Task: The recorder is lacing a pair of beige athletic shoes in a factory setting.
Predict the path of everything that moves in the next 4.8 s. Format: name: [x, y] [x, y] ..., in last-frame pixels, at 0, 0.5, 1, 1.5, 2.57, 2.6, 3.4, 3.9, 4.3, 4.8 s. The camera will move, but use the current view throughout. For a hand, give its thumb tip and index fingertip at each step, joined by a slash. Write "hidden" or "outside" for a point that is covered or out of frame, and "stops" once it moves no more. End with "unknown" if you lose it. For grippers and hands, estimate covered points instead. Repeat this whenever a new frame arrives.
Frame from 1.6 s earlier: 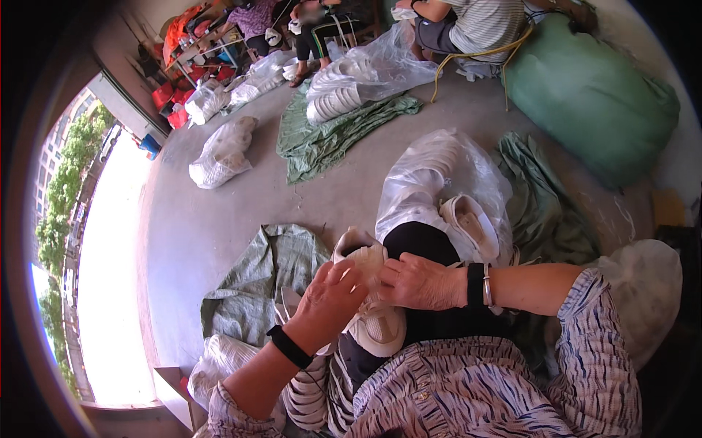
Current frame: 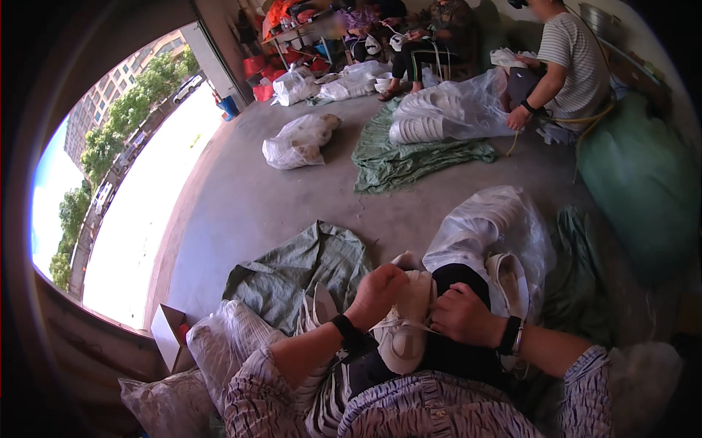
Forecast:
beige shoelace: [399, 324] [401, 322] [404, 319] [414, 322] [410, 320] [409, 320] [401, 324] [398, 320] [403, 320] [408, 328]
left hand: [406, 285]/[405, 286] [295, 263]/[300, 265] [250, 274]/[253, 271] [389, 329]/[389, 325] [390, 327]/[391, 320] [389, 326]/[389, 317] [378, 314]/[373, 313] [309, 275]/[312, 275] [342, 302]/[343, 298] [392, 324]/[390, 323]
right hand: [435, 326]/[436, 320] [495, 270]/[491, 287] [577, 237]/[570, 240] [441, 372]/[438, 368] [493, 271]/[490, 273] [493, 271]/[489, 274] [430, 334]/[428, 329] [443, 331]/[445, 328] [503, 304]/[500, 302] [435, 319]/[441, 318]

